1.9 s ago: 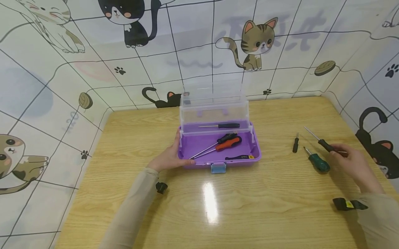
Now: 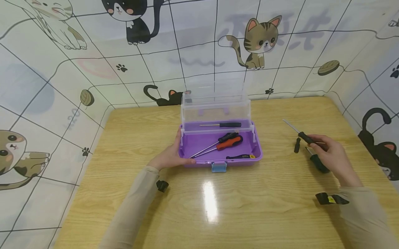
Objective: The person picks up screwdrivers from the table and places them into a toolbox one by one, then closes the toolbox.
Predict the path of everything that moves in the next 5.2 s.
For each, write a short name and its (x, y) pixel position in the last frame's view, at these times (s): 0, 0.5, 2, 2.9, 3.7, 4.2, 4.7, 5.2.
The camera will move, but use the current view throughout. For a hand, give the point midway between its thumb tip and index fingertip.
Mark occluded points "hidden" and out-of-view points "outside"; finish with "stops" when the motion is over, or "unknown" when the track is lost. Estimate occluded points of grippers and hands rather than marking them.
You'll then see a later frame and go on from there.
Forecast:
long black-handled screwdriver: (302, 136) (299, 135) (287, 130) (277, 124) (265, 122) (256, 121) (249, 120) (239, 118)
right hand: (313, 139) (309, 139) (299, 133) (288, 127) (276, 125) (267, 124) (260, 122) (250, 121)

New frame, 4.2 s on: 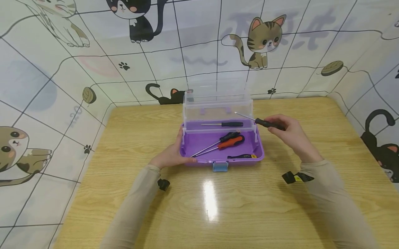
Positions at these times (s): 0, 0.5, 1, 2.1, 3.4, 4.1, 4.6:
long black-handled screwdriver: (259, 121) (251, 120) (242, 118) (224, 117) stops
right hand: (269, 124) (262, 122) (252, 121) (234, 118) (242, 117) (243, 121) (247, 123)

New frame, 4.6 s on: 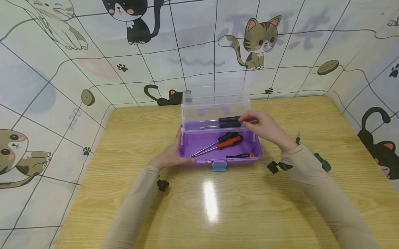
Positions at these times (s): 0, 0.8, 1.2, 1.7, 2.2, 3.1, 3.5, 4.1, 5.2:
mini black screwdriver: (298, 140) (298, 140) (298, 140) (298, 140) (298, 140) (298, 140) (298, 140) (292, 140) (290, 138)
right hand: (244, 122) (259, 123) (266, 125) (276, 127) (283, 132) (295, 135) (297, 137) (299, 141) (299, 144)

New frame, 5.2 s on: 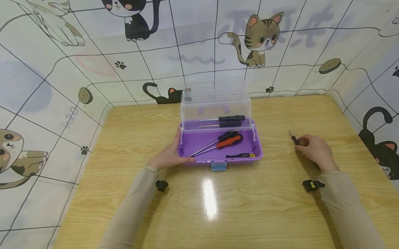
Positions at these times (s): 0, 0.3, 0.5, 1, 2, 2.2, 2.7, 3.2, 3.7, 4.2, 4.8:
mini black screwdriver: (294, 140) (293, 139) (292, 138) (288, 136) (280, 134) (279, 132) (276, 129) (274, 126) (270, 123) (265, 120) (261, 116)
right hand: (300, 144) (300, 143) (299, 142) (295, 140) (288, 137) (287, 136) (284, 133) (282, 131) (278, 127) (274, 123) (270, 119)

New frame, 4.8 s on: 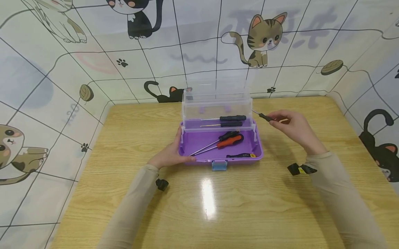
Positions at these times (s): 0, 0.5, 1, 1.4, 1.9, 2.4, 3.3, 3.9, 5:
mini black screwdriver: (262, 116) (256, 111) (246, 112) (240, 112) (233, 111) (228, 114) (228, 108) stops
right hand: (272, 120) (265, 113) (255, 112) (249, 113) (242, 112) (239, 113) (254, 120) (266, 120) (289, 131)

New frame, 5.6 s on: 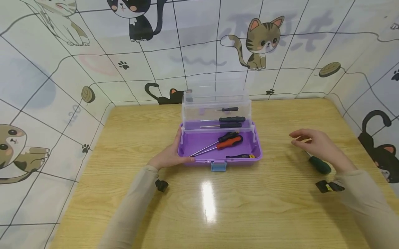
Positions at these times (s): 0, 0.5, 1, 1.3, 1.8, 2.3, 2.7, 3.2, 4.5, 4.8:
stubby green-handled screwdriver: (318, 163) (318, 163) (318, 163) (318, 163) (318, 163) (318, 163) (315, 161) (308, 157) (293, 142) (289, 139)
right hand: (294, 138) (299, 141) (302, 143) (306, 146) (311, 151) (316, 157) (320, 160) (312, 157) (297, 142) (292, 139)

